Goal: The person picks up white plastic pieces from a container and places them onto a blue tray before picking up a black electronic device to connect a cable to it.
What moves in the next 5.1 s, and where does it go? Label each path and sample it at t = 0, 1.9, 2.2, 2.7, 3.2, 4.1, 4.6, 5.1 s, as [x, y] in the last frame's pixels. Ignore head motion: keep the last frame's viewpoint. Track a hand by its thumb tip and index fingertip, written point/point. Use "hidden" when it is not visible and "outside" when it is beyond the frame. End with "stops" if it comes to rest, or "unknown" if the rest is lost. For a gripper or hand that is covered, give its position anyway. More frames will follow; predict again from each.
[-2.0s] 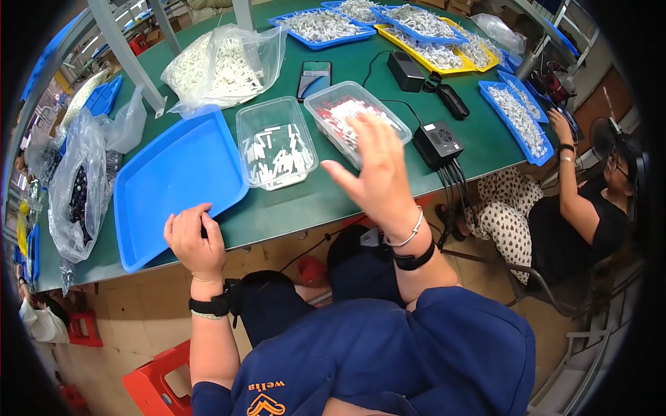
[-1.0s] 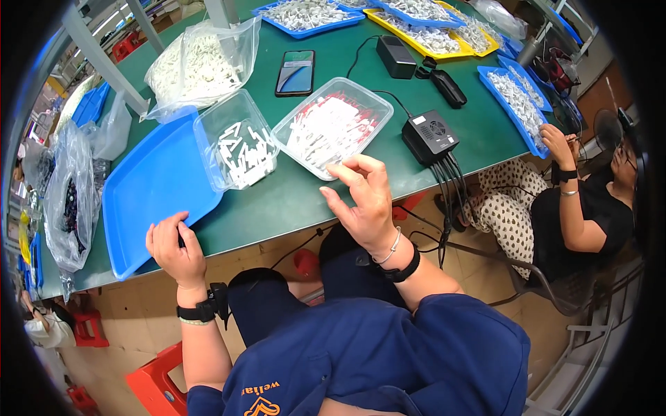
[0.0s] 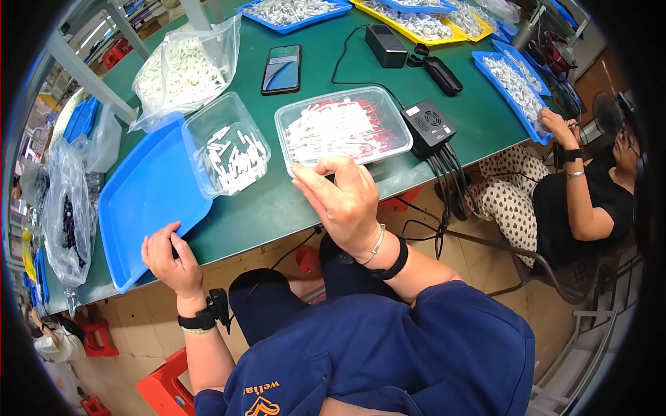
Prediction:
clear tub full of red and white pieces: [342, 129] [319, 87] stops
left hand: [174, 236]/[178, 225] [185, 232]/[187, 226] [187, 229]/[188, 224] [193, 224]/[191, 221] [198, 221]/[193, 219] [203, 224]/[193, 222] [201, 221]/[188, 223] [198, 223]/[186, 222]
right hand: [303, 183]/[300, 167] [353, 125]/[356, 105] [311, 202]/[300, 170] [302, 192]/[298, 184] [304, 188]/[298, 182] [307, 190]/[299, 184] [302, 195]/[295, 188] [300, 197]/[295, 190]

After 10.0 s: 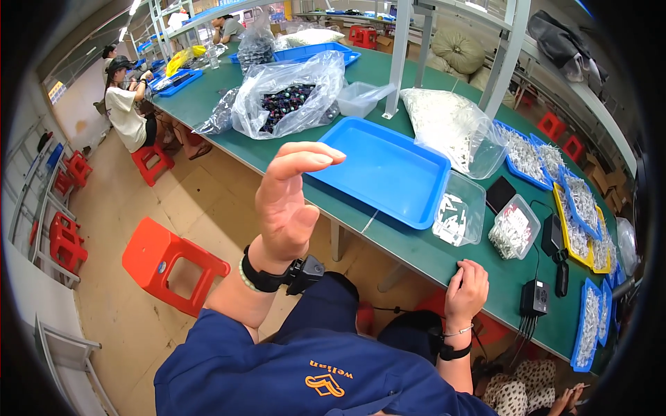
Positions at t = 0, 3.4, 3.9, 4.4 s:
right hand: [461, 270]/[461, 264] [444, 267]/[450, 264] stops

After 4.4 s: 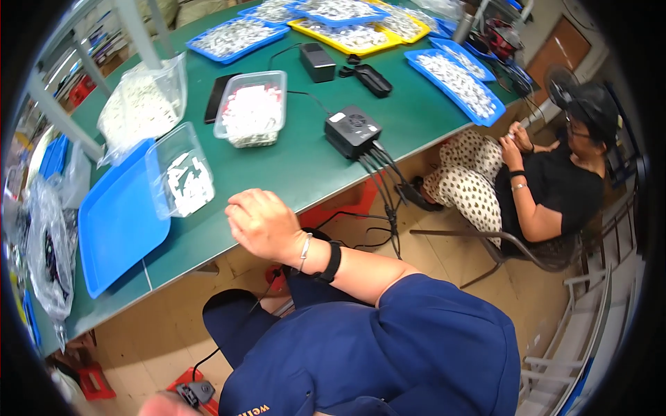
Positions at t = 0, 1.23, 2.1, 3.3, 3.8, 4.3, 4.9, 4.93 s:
clear tub full of red and white pieces: [252, 108] [252, 108] [252, 108] [252, 108] [252, 108] [252, 108] [240, 132] [232, 137]
right hand: [235, 220]/[233, 214] [259, 200]/[251, 195] [262, 199]/[256, 193] [258, 225]/[245, 209] [255, 228]/[242, 213] [250, 183]/[247, 162] [268, 141]/[259, 118] [252, 141]/[244, 119]

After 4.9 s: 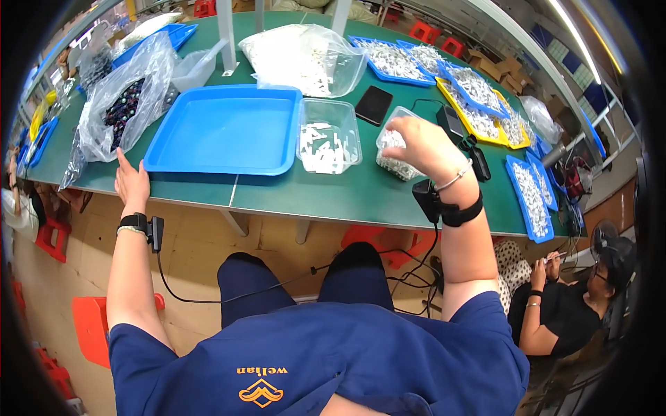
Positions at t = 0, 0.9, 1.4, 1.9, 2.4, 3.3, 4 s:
clear tub with a few white pieces: [329, 135] [334, 139] [343, 139] [341, 140] [338, 140] [314, 121] [284, 138]
large empty blue tray: [227, 130] [227, 130] [227, 130] [227, 130] [227, 130] [249, 144] [255, 145]
small bunch of white plastic pieces: [325, 150] [338, 162] [344, 160] [341, 159] [332, 159] [317, 142] [293, 154]
left hand: [141, 162]/[118, 148] [145, 162]/[121, 148] [147, 161]/[123, 147] [149, 160]/[125, 144] [139, 154]/[139, 149] [180, 172]/[169, 155] [256, 158]/[235, 132]
right hand: [388, 152]/[391, 132] [334, 173]/[324, 148] [341, 170]/[333, 144] [339, 149]/[335, 139] [344, 180]/[347, 167] [322, 176]/[333, 163] [319, 171]/[317, 164]

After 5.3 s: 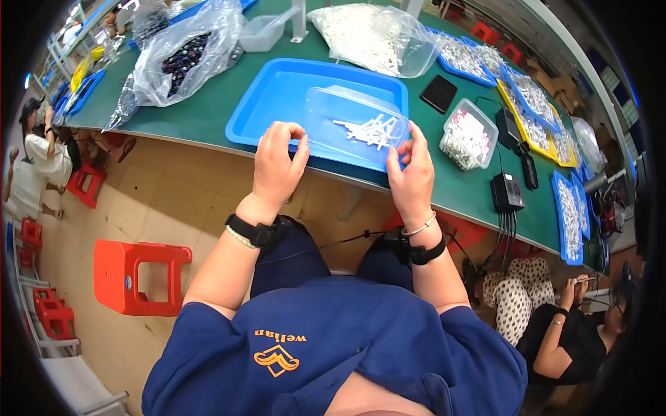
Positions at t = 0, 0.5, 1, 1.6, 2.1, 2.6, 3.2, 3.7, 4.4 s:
clear tub full of red and white pieces: [468, 135] [468, 135] [468, 135] [468, 135] [468, 135] [468, 135] [468, 135] [467, 135] [485, 109]
small bunch of white plastic pieces: [369, 130] [372, 137] [377, 141] [383, 139] [384, 149] [377, 149] [379, 153] hidden hidden
left hand: [303, 140]/[299, 128] [357, 143]/[358, 119] [366, 145]/[361, 127] [379, 148]/[375, 129] [384, 154]/[387, 135] [378, 153]/[383, 133] [380, 156]/[381, 142] [381, 157]/[381, 147] [389, 156]/[392, 146]
right hand: [391, 151]/[408, 125] [393, 149]/[400, 122] [393, 153]/[402, 128] [395, 152]/[402, 126] [397, 154]/[403, 131] [388, 157]/[396, 152] [394, 154]/[408, 144] [477, 158]/[483, 164] [508, 138]/[500, 143]

